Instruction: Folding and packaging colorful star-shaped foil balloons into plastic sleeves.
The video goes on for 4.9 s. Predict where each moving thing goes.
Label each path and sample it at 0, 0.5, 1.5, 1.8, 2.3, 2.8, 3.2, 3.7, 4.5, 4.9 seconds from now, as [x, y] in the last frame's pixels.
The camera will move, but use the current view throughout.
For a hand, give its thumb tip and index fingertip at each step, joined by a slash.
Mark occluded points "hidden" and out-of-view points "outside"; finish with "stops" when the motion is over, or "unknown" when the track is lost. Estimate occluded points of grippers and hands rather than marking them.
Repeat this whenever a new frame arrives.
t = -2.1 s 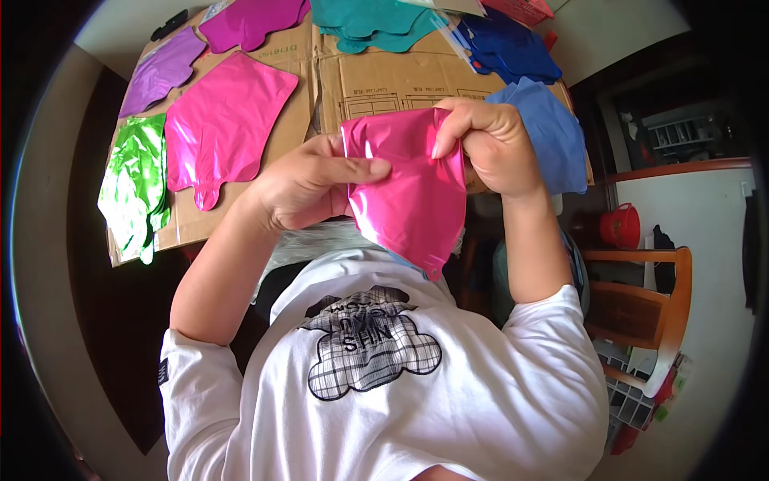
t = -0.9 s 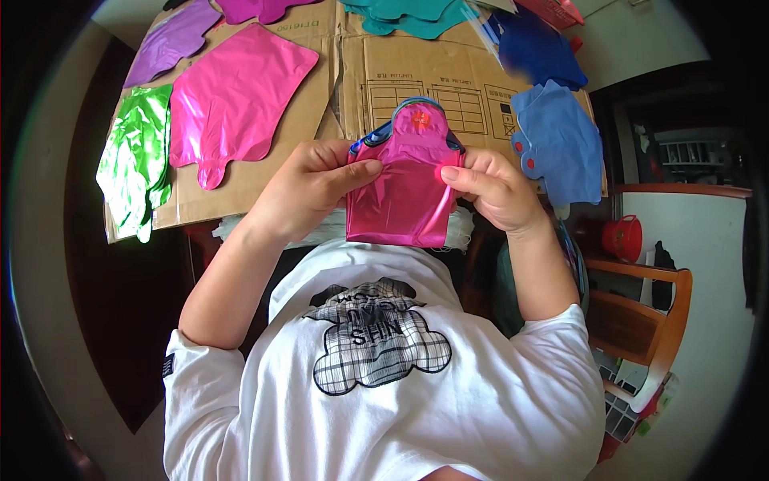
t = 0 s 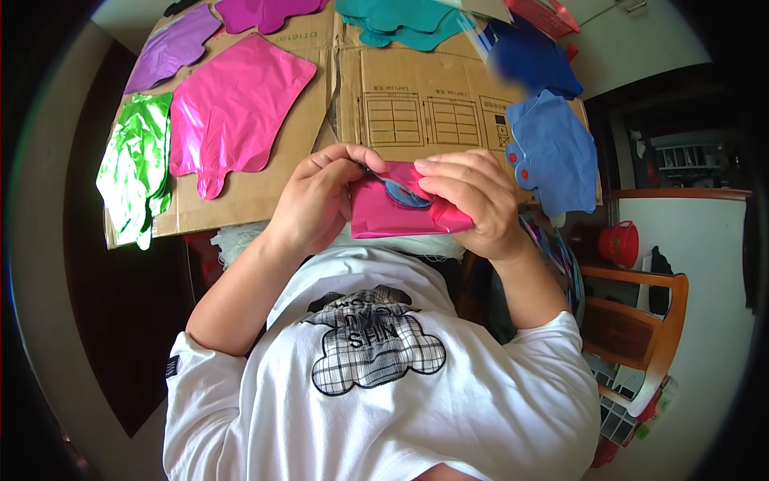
folded pink and blue foil balloon bundle: [405, 202] [449, 119] [583, 80] [596, 91] [414, 195] [397, 206] [387, 187] [384, 190] [378, 194] [374, 191]
cardboard backing card with blue barcode flap: hidden outside outside [496, 16] [387, 199] [388, 190] [389, 166] [398, 160] [401, 159] [405, 156]
left hand: [354, 168]/[376, 165] [414, 119]/[419, 132] [474, 7]/[468, 7] [443, 35]/[456, 32] [357, 266]/[345, 240] [387, 234]/[394, 227] [391, 222]/[398, 219] [387, 218]/[401, 220] stops
right hand: [425, 210]/[428, 181] [464, 150]/[446, 139] [585, 93]/[573, 91] [594, 111]/[581, 104] [427, 215]/[420, 204] [409, 228]/[409, 204] [418, 210]/[404, 185] [386, 242]/[353, 183] [389, 231]/[358, 177] [389, 233]/[359, 188]

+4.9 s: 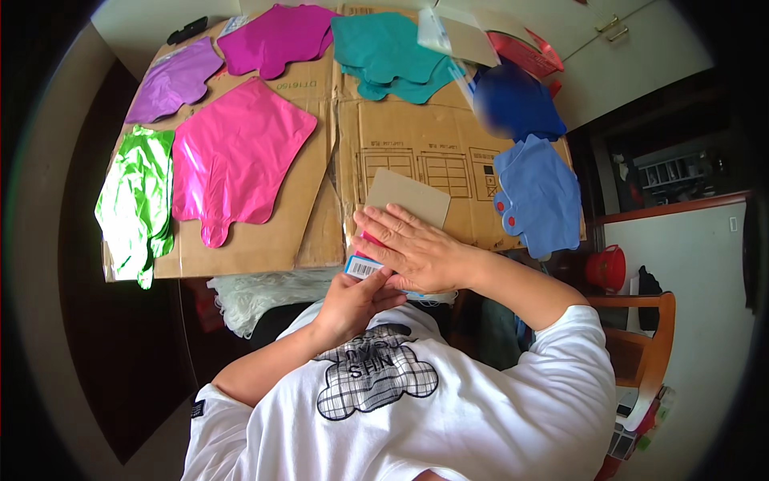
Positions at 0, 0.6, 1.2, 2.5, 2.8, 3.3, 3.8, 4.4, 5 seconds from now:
folded pink and blue foil balloon bundle: [370, 243] [387, 261] [388, 267] [348, 249] [336, 249] [312, 308] [355, 286] [379, 282] [447, 306]
cardboard backing card with blue barcode flap: [402, 216] [403, 220] [398, 238] [356, 218] [345, 214] [317, 279] [356, 266] [380, 262] [433, 289]
clear plastic sleeve: hidden [442, 24] [437, 29] [458, 4] [470, 25] [417, 144] [385, 195] stops
left hand: [381, 266]/[394, 266] [377, 267]/[392, 271] [372, 286]/[375, 298] [337, 265]/[340, 283] [324, 266]/[340, 275] [304, 329]/[316, 327] [341, 309]/[356, 313] [367, 306]/[375, 306] [368, 219]/[366, 205]
right hand: [385, 283]/[357, 241] [387, 275]/[360, 246] [449, 32]/[451, 33] outside outside [431, 117]/[429, 120] [445, 257]/[441, 258] [389, 295]/[382, 296] [467, 310]/[456, 305]

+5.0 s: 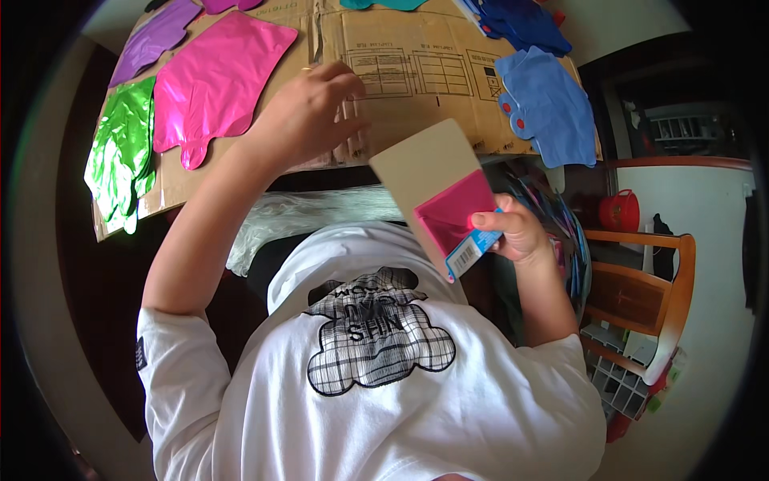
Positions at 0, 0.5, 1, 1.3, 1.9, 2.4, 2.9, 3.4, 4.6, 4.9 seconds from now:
folded pink and blue foil balloon bundle: [455, 213] [427, 198] [426, 175] [422, 173] [403, 182] [420, 170] [408, 169] [417, 172] [381, 166] [381, 158]
cardboard backing card with blue barcode flap: [439, 192] [408, 186] [413, 160] [416, 155] [397, 168] [417, 154] [404, 153] [397, 166] [376, 150] [377, 147]
clear plastic sleeve: [379, 90] [383, 87] [389, 85] [402, 84] [401, 92] [416, 104] [399, 117] [387, 113] [372, 134] [374, 135]
left hand: [359, 114]/[355, 99] [364, 111]/[355, 106] [353, 118]/[350, 114] [357, 115]/[356, 111] [356, 105]/[356, 102] [367, 116]/[366, 111] [359, 157]/[364, 142] [404, 150]/[404, 141] [363, 184]/[374, 183] [367, 179]/[375, 176]
right hand: [479, 216]/[466, 213] [451, 199]/[439, 199] [449, 177]/[445, 178] [442, 179]/[440, 180] [424, 190]/[422, 196] [435, 184]/[434, 186] [423, 173]/[419, 171] [403, 183]/[404, 172] [397, 179]/[405, 172] [405, 216]/[399, 187]

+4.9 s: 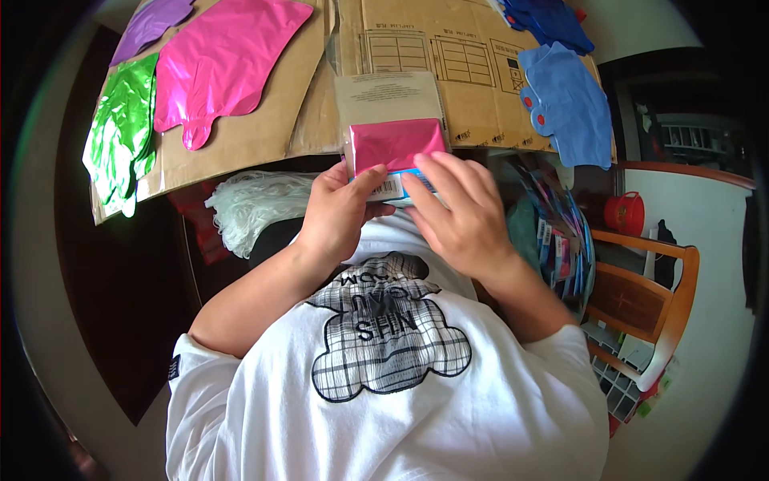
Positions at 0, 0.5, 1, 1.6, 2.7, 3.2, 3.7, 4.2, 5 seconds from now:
folded pink and blue foil balloon bundle: [396, 144] [394, 125] [384, 120] [374, 113] [367, 101] [357, 99] [357, 103] [365, 122] [387, 132]
cardboard backing card with blue barcode flap: [393, 132] [389, 109] [378, 105] [367, 102] [362, 91] [349, 90] [351, 93] [360, 111] [384, 119]
clear plastic sleeve: [390, 120] [388, 103] [376, 101] [365, 99] [360, 87] [347, 88] [350, 93] [358, 111] [384, 119]
left hand: [380, 166]/[388, 163] [367, 160]/[398, 157] [384, 160]/[404, 151] [380, 162]/[403, 158] [366, 156]/[383, 155] [341, 146]/[362, 153] [340, 151]/[354, 160] [331, 166]/[345, 174] [349, 166]/[353, 168]
right hand: [418, 206]/[415, 176] [425, 162]/[420, 150] [413, 160]/[406, 140] [406, 158]/[395, 133] [393, 157]/[380, 123] [389, 153]/[372, 120] [407, 123]/[419, 105] [408, 146]/[432, 133] [430, 164]/[417, 165]

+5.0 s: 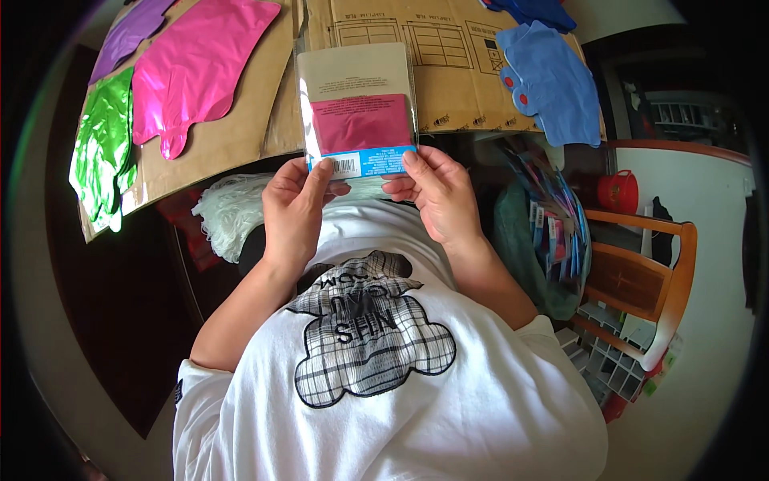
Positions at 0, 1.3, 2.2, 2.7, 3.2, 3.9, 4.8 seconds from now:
folded pink and blue foil balloon bundle: [362, 124] [372, 116] [367, 117] [368, 113] [367, 115] [371, 116] [357, 108]
clear plastic sleeve: [358, 111] [366, 101] [354, 97] [357, 94] [358, 97] [364, 99] [354, 97]
left hand: [326, 161]/[330, 163] [350, 190]/[344, 212] [326, 23]/[330, 39] [310, 29]/[324, 21] [326, 33]/[325, 37] [308, 20]/[322, 23] [346, 163]/[307, 105]

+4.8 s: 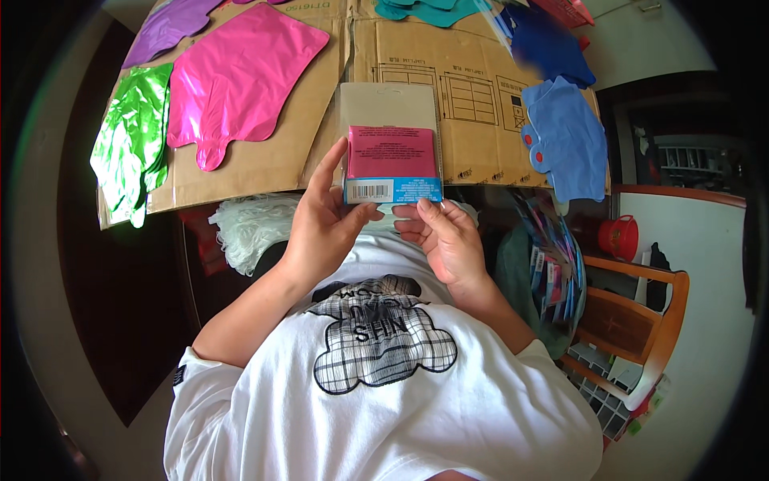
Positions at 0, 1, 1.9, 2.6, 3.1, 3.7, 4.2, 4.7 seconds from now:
folded pink and blue foil balloon bundle: [390, 153] [419, 133] [435, 123] [436, 125] [438, 127] [439, 128] [436, 129] [426, 134]
cardboard backing card with blue barcode flap: [389, 142] [404, 125] [402, 104] [407, 118] [409, 118] [409, 121] [407, 123] [402, 125]
clear plastic sleeve: [389, 142] [404, 125] [404, 108] [407, 121] [410, 120] [411, 123] [408, 127] [402, 129]
left hand: [376, 205]/[345, 143] [416, 141]/[412, 84] [434, 130]/[431, 113] [424, 153]/[433, 146] [422, 153]/[434, 147] [423, 155]/[436, 149] [424, 158]/[437, 151] [408, 165]/[412, 159]
right hand: [428, 200]/[412, 202] [430, 181]/[423, 192] [483, 176]/[484, 171] [465, 189]/[471, 175] [465, 185]/[473, 181] [468, 193]/[476, 191] [446, 283]/[452, 277] [450, 153]/[460, 129]

